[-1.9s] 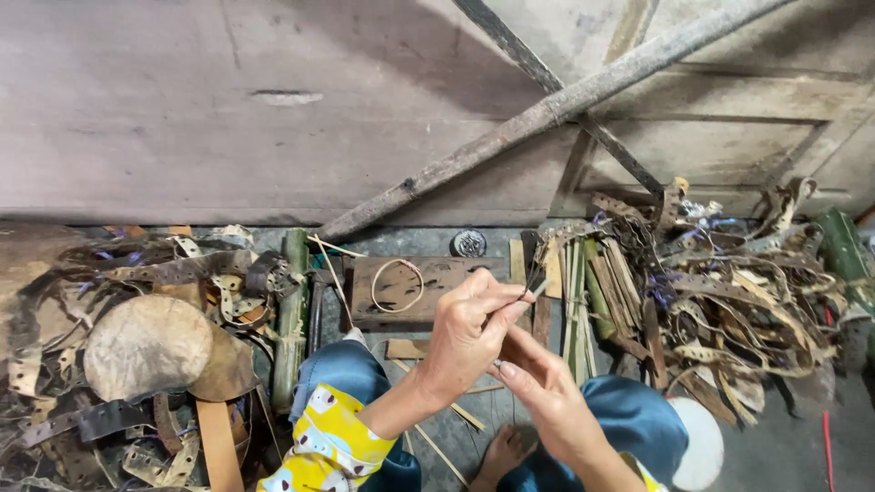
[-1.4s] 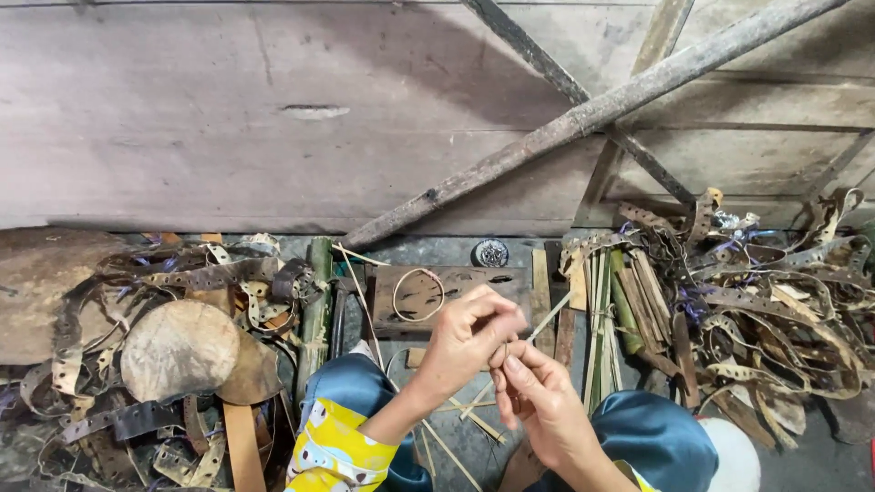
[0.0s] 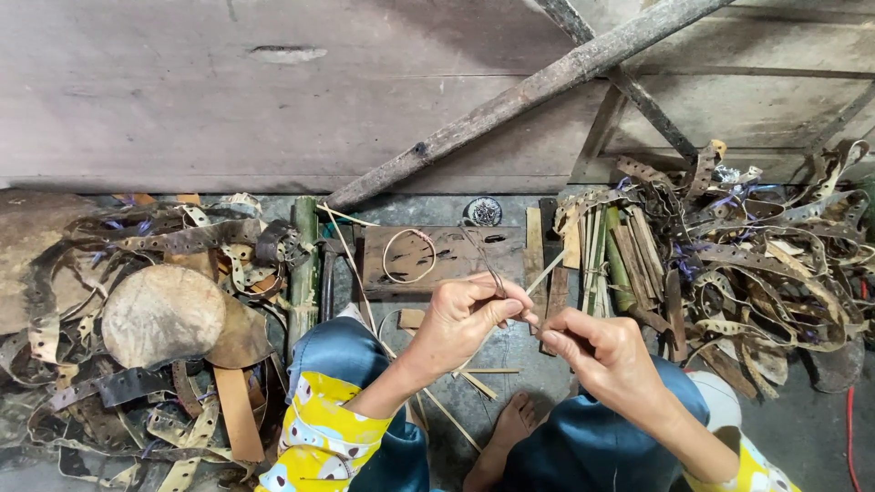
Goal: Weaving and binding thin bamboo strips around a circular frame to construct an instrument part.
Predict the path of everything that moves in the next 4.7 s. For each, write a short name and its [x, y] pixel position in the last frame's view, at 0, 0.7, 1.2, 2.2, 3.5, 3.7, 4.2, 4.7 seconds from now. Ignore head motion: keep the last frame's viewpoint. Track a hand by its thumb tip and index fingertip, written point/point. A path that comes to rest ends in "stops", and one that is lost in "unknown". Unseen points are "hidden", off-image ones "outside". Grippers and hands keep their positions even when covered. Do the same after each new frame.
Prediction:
thin dark wire: [503, 292] [504, 296] [505, 310] [515, 274] [618, 307] [600, 312] [451, 264] [424, 290]
left hand: [517, 307]/[528, 307] [476, 271]/[480, 248] [481, 298]/[469, 291] [541, 320]/[540, 311] [469, 243]/[463, 219] [494, 264]/[499, 256] [442, 207]/[481, 196] [417, 186]/[431, 171]
right hand: [545, 340]/[548, 343] [547, 373]/[541, 387] [548, 376]/[540, 390] [570, 360]/[562, 360] [710, 333]/[695, 321] [728, 308]/[720, 300] [532, 416]/[520, 408] outside

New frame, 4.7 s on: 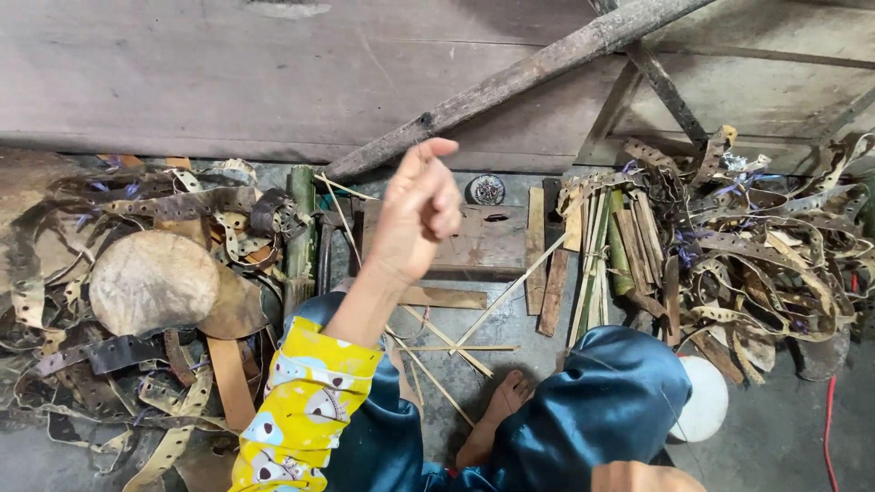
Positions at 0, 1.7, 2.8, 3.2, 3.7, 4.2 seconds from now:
thin dark wire: [431, 267] hidden hidden [518, 320] [522, 349] [541, 349]
left hand: [432, 156]/[447, 140] outside/[682, 484] [487, 297]/[496, 336] [482, 292]/[510, 298] [499, 348]/[496, 353] [527, 341]/[518, 352]
right hand: outside [859, 344]/[857, 337] [636, 349]/[631, 307] [528, 326]/[521, 329] [551, 356]/[551, 373] [570, 347]/[572, 368]

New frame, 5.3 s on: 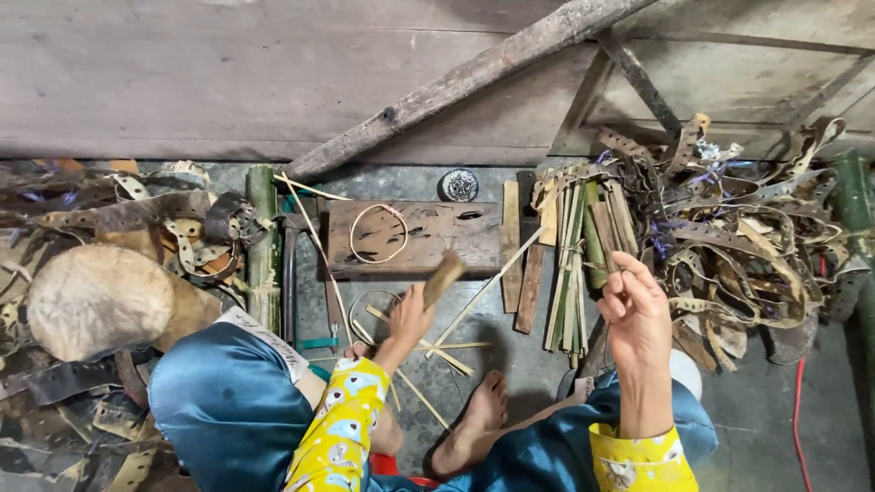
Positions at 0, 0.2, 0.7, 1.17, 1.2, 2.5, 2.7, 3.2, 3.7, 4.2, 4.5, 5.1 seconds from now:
bamboo hoop with pink binding: [379, 234] [379, 234] [379, 234] [395, 230] [403, 234] [448, 251] [448, 249] [455, 250] [508, 277] stops
flat brown rectangular strip: [439, 282] [456, 247] [535, 249] [524, 265] [524, 265] [498, 335] [499, 338] [500, 340] [514, 363] stops
left hand: [430, 307]/[426, 288] [472, 278]/[447, 256] [433, 238]/[422, 230] [377, 233]/[369, 227] [385, 229]/[376, 221] [430, 311]/[460, 280] [449, 315]/[463, 287] [466, 319]/[475, 296] [506, 355]/[522, 339] [511, 373]/[525, 342] [510, 372]/[523, 343] [504, 368]/[515, 354]
right hand: [624, 271]/[619, 252] [561, 271]/[557, 256] [532, 255]/[532, 249] [530, 255]/[524, 266] [530, 255]/[524, 266] [507, 331]/[520, 343] [507, 337]/[520, 348] [509, 346]/[516, 351] [536, 353]/[531, 328] [540, 351]/[539, 336] [538, 352]/[537, 338] [534, 356]/[535, 341]

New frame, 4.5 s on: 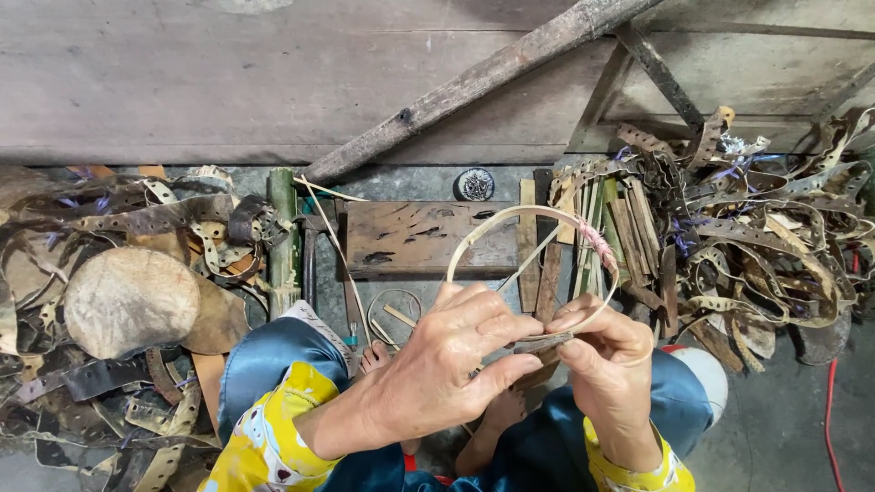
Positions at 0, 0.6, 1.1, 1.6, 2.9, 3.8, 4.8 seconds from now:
thin dark wire: hidden hidden [524, 282] [510, 262] hidden hidden hidden
bamboo hoop with pink binding: [532, 272] [532, 272] [533, 270] [525, 271] [478, 219] [502, 244] [474, 227]
flat brown rectangular strip: [541, 357] [539, 357] [538, 358] [528, 371] [571, 280] [592, 318] [554, 288]
left hand: [530, 363]/[545, 334] [525, 359]/[536, 345] [521, 351]/[536, 340] [510, 344]/[524, 332] [495, 274]/[499, 252] [508, 295]/[509, 259] [496, 276]/[495, 268]
right hand: [558, 345]/[558, 331] [554, 349]/[556, 334] [554, 355]/[555, 334] [580, 325]/[577, 300] [501, 301]/[500, 286] [517, 316]/[515, 301] [536, 335]/[532, 316]

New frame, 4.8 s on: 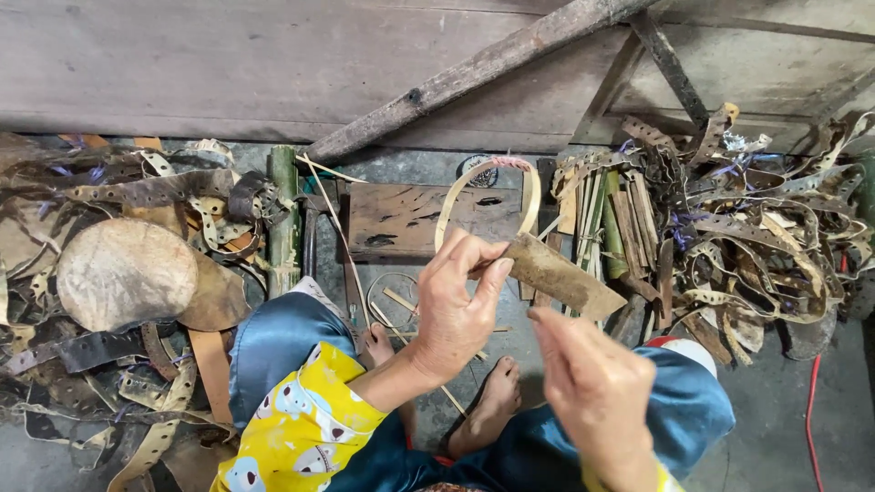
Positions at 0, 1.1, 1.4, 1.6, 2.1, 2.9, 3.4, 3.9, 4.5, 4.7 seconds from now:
bamboo hoop with pink binding: [488, 215] [530, 266] [532, 268] [530, 263] [526, 262] [511, 244] [523, 241] [531, 252] [536, 274] [537, 280]
flat brown rectangular strip: [563, 279] [554, 354] [563, 365] [553, 356] [539, 343] [530, 330] [539, 365] [543, 382] [546, 389] [536, 392]
left hand: [505, 265]/[505, 256] [544, 312]/[543, 305] [551, 331]/[549, 313] [542, 323]/[547, 305] [548, 325]/[546, 315] [523, 314]/[553, 295] [491, 269]/[502, 246] [493, 272]/[501, 246] [507, 302]/[516, 279] [504, 312]/[516, 288]
right hand: [542, 325]/[540, 306] [569, 293]/[564, 289] [572, 293]/[569, 292] [569, 293]/[566, 290] [565, 300]/[562, 298] [570, 279]/[568, 246] [605, 275]/[596, 276] [554, 258]/[547, 219] [538, 279]/[546, 268] [553, 281]/[549, 275]

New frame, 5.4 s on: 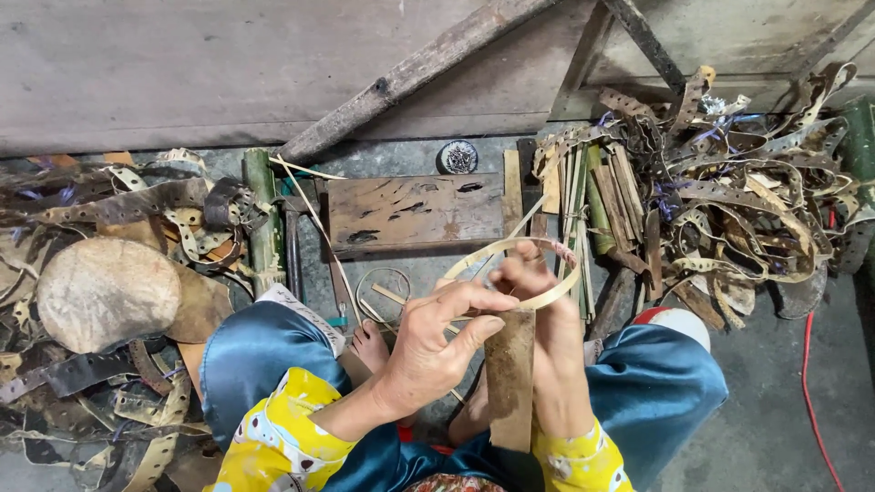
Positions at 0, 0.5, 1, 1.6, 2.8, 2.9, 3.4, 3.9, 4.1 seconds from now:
thin dark wire: hidden hidden [531, 286] [528, 216] [544, 213] [527, 243] [473, 163] [482, 155] [531, 175]
bamboo hoop with pink binding: [506, 276] [490, 274] [494, 267] [486, 263] [480, 271] [476, 268] [434, 242] [459, 275] [476, 284]
flat brown rectangular strip: [510, 379] [490, 375] [494, 370] [483, 367] [480, 373] [475, 372] [454, 345] [463, 374] [476, 383]
left hand: [492, 324]/[506, 304] [474, 309]/[485, 289] [476, 304]/[488, 285] [464, 310]/[477, 292] [462, 324]/[475, 307] [455, 317]/[468, 301] [420, 295]/[422, 275] [449, 334]/[456, 318] [465, 344]/[473, 328]
right hand: [533, 267]/[534, 242] [523, 310]/[515, 316] [508, 323]/[501, 320] [526, 284]/[510, 246] [505, 282]/[471, 265] [487, 300]/[474, 315] [516, 398]/[493, 405] [593, 361]/[596, 316] [541, 309]/[536, 265]

